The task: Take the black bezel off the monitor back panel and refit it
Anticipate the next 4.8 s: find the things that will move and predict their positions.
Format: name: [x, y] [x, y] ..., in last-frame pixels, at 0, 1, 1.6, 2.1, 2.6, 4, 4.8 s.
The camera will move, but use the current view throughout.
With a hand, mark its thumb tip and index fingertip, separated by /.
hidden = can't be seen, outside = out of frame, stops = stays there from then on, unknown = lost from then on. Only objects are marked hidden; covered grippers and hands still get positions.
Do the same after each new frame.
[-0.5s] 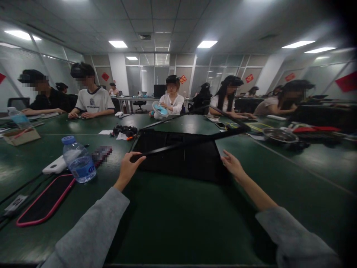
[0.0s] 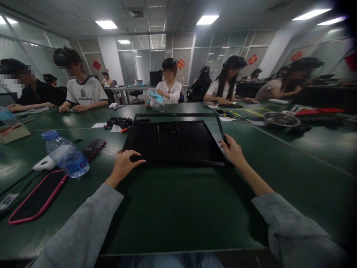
black monitor bezel frame: [176, 137] [173, 141] [171, 141] [173, 145] [180, 146] hidden [175, 145]
black monitor back panel: [174, 143] [173, 143] [171, 143] [173, 146] [180, 147] [279, 143] [279, 143]
left hand: [144, 160]/[139, 156] [130, 150]/[127, 146] [127, 147]/[125, 149] [126, 147]/[124, 152] [120, 146]/[122, 147] [122, 147]/[124, 149] [130, 151]/[130, 150]
right hand: [220, 141]/[222, 134] [214, 144]/[215, 138] [214, 145]/[215, 139] [211, 144]/[213, 136] [221, 146]/[221, 136] unknown

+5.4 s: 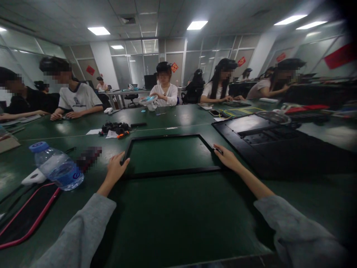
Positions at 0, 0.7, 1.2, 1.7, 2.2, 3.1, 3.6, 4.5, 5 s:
black monitor bezel frame: [171, 154] [170, 153] [169, 148] [171, 133] [177, 126] [173, 145] [170, 147] [172, 147] [172, 150]
black monitor back panel: [273, 141] [273, 141] [273, 141] [221, 145] [177, 149] [171, 148] [171, 148] [172, 148] [172, 152]
left hand: [129, 159]/[127, 155] [143, 173]/[137, 170] [141, 169]/[136, 167] [138, 161]/[134, 161] [135, 160]/[130, 158] [141, 172]/[135, 167] [126, 157]/[122, 152] [125, 156]/[122, 156] [125, 157]/[122, 161]
right hand: [215, 151]/[212, 146] [252, 151]/[257, 142] unknown

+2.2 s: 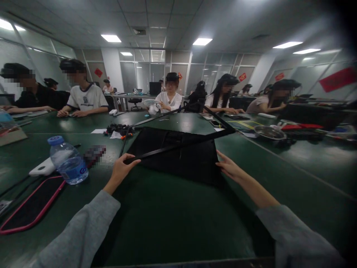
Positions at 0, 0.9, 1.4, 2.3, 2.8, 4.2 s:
black monitor bezel frame: [181, 132] [175, 150] [172, 151] [174, 151] [174, 155] [173, 155]
left hand: [140, 160]/[135, 158] [143, 172]/[138, 168] [130, 157]/[126, 152] [129, 156]/[126, 156] [129, 157]/[125, 161] [124, 154]/[123, 150]

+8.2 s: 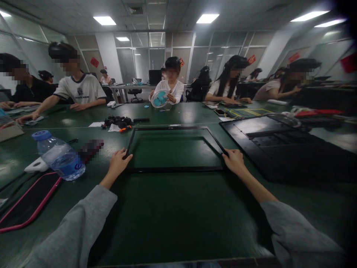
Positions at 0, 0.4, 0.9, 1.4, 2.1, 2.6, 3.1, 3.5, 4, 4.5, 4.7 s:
black monitor bezel frame: [174, 148] [175, 152] [176, 151] [176, 149] [180, 136] [172, 112] [168, 103] [173, 101] [178, 123] [176, 136] [176, 138]
black monitor back panel: [282, 145] [282, 145] [282, 145] [282, 145] [282, 145] [282, 145] [277, 149] [216, 141] [175, 142] stops
left hand: [131, 155]/[129, 152] [131, 155]/[129, 152] [143, 162]/[143, 154] [147, 168]/[143, 162] [142, 158]/[138, 157] [136, 151]/[133, 152] [132, 148]/[131, 150] [132, 148]/[130, 149] [137, 153]/[132, 151] [145, 160]/[140, 155] [147, 161]/[143, 157]

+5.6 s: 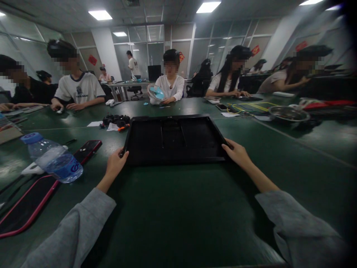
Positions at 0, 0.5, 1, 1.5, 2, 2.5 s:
left hand: [127, 151]/[125, 148] [125, 151]/[122, 150] [126, 151]/[122, 149] [125, 151]/[121, 150] [132, 151]/[129, 141] [134, 154]/[135, 147]
right hand: [223, 145]/[221, 138] [221, 146]/[218, 139] [221, 145]/[219, 139] [220, 145]/[218, 140] [217, 142]/[225, 129] [215, 145]/[219, 134]

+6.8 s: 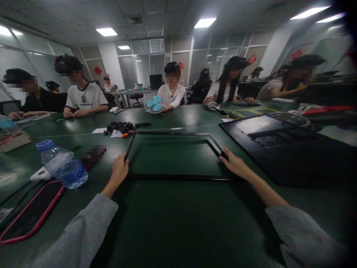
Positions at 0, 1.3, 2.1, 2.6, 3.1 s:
black monitor bezel frame: [176, 155] [176, 153] [179, 125] [163, 110] [165, 107]
black monitor back panel: [282, 147] [282, 147] [282, 147] [250, 145] [223, 144]
left hand: [127, 159]/[127, 154] [146, 173]/[144, 168] [138, 158]/[136, 159] [131, 154]/[131, 156] [131, 155]/[131, 156]
right hand: [220, 157]/[223, 147] [224, 157]/[221, 149] [293, 164]/[326, 161] unknown

